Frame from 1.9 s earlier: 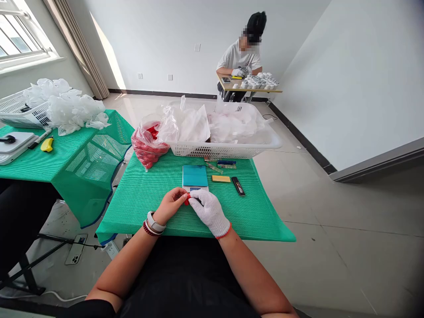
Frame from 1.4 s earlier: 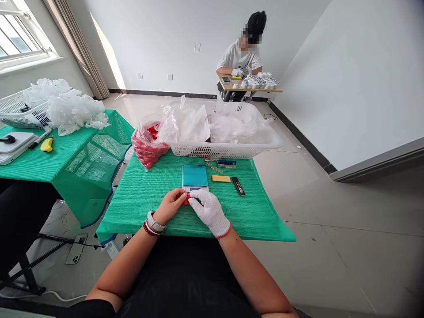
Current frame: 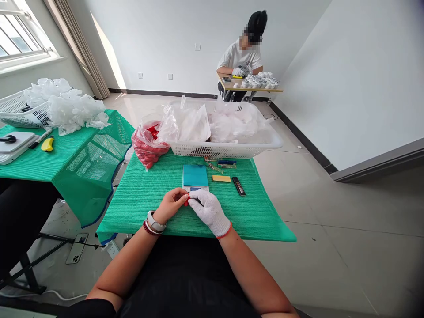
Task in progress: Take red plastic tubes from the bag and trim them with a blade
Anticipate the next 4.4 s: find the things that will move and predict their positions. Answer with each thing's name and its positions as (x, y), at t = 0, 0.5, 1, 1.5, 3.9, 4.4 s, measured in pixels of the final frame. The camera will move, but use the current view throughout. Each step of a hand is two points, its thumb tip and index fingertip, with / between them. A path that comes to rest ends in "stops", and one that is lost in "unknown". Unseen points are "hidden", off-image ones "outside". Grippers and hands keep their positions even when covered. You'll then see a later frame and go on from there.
left hand: (190, 194)/(189, 198) (190, 193)/(189, 198) (189, 193)/(188, 199) (188, 192)/(188, 195) (187, 190)/(183, 191) (187, 190)/(183, 191)

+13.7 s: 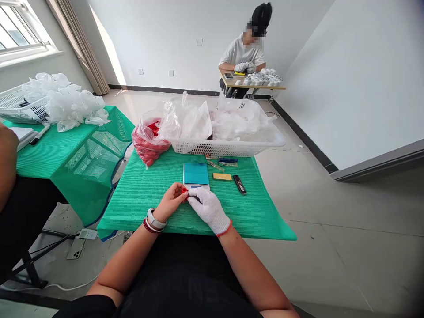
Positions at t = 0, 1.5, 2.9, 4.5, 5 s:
red plastic tube: (184, 190) (184, 189) (185, 190) (186, 196) (177, 196)
left hand: (190, 191)/(186, 192) (190, 191)/(186, 192) (190, 193)/(186, 192) (188, 196)/(184, 196) (180, 192)/(177, 195)

